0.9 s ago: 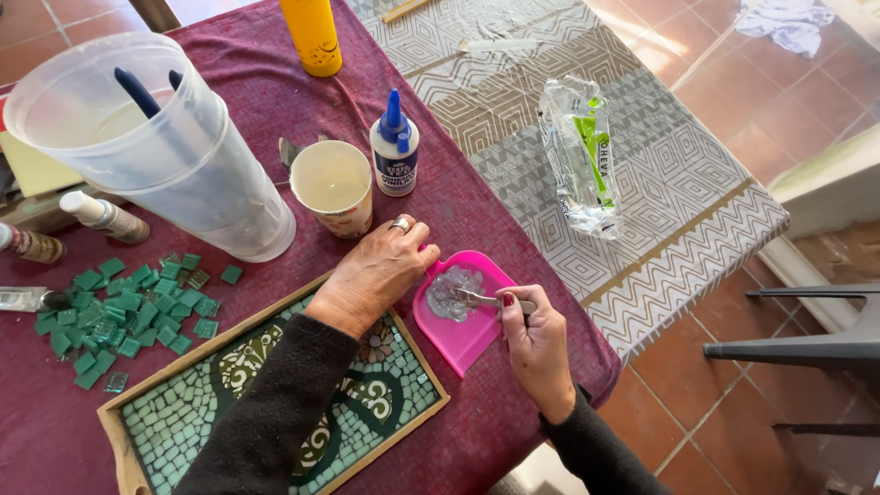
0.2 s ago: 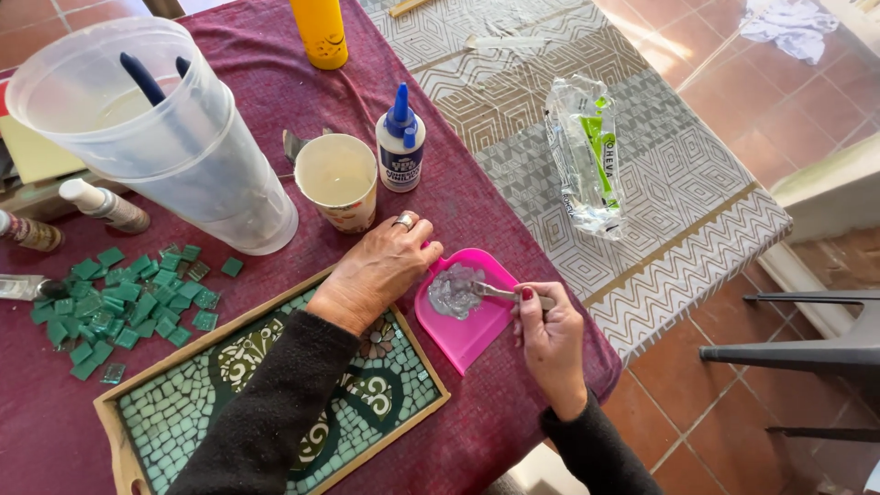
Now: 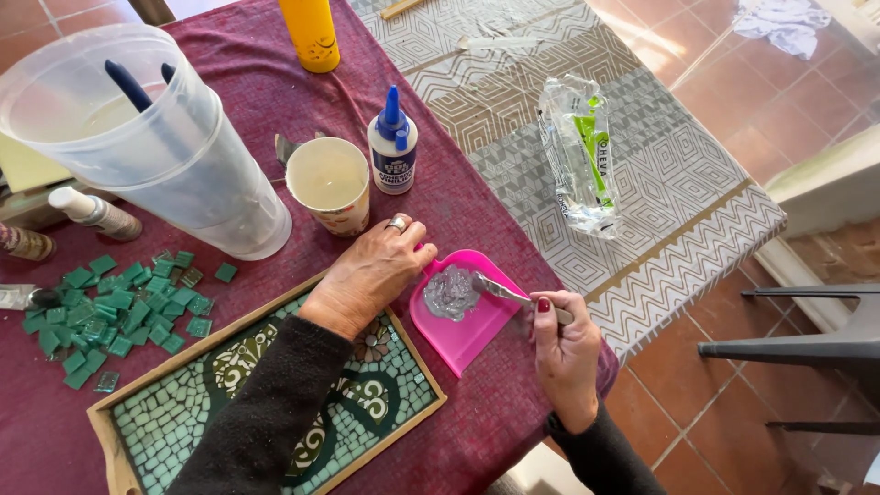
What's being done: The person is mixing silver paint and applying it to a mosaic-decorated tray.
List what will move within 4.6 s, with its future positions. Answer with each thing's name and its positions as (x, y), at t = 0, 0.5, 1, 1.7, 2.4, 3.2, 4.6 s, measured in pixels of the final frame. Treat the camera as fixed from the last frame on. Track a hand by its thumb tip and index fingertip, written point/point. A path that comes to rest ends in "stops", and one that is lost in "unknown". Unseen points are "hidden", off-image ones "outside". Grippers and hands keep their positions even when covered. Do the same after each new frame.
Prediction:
small metal palette knife: (520, 298) (483, 327) (478, 320) (506, 296) (512, 295) (494, 299) (489, 306)
right hand: (538, 309)/(533, 302) (492, 331)/(489, 320) (485, 324)/(482, 312) (509, 304)/(504, 297) (520, 307)/(515, 299) (499, 307)/(498, 302) (504, 332)/(496, 317)

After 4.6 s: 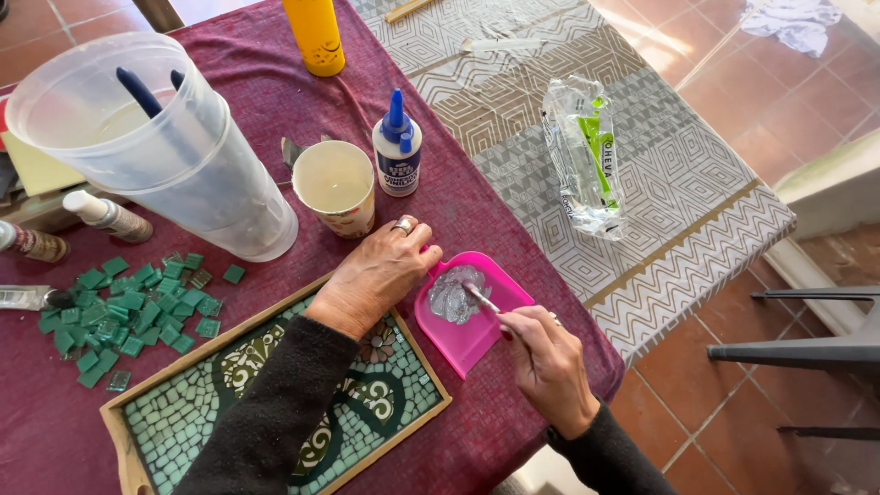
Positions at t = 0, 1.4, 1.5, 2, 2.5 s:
small metal palette knife: (494, 308) (475, 330) (482, 330) (496, 320) (483, 335)
right hand: (508, 334)/(500, 319) (493, 364)/(476, 344) (496, 364)/(479, 345) (504, 351)/(493, 334) (502, 371)/(484, 349)

